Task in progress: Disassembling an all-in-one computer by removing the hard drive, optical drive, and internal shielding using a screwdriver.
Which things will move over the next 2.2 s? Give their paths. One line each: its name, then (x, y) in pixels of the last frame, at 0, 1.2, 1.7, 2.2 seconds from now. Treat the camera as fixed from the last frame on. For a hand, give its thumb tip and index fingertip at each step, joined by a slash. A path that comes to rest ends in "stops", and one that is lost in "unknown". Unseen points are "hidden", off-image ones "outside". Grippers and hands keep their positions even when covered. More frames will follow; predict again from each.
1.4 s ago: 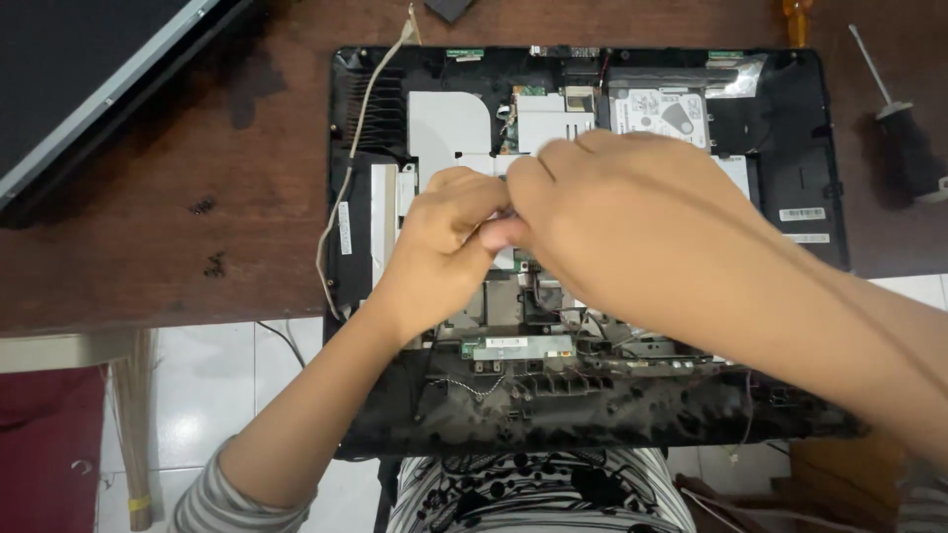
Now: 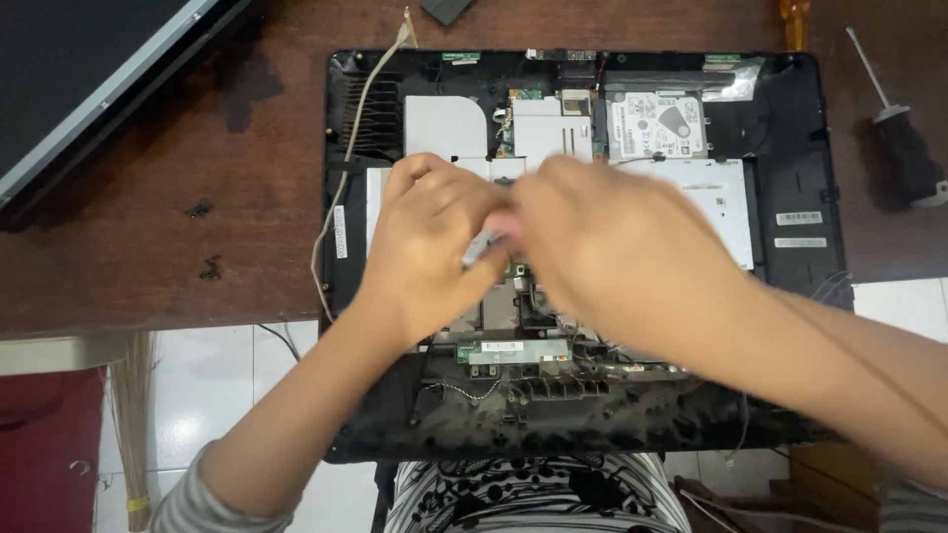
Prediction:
left hand: (508, 241)/(510, 222) (510, 221)/(500, 244) (503, 224)/(506, 229) (502, 252)/(502, 224)
right hand: (503, 219)/(559, 230) (566, 193)/(564, 228) (575, 230)/(552, 216) (475, 255)/(555, 224)

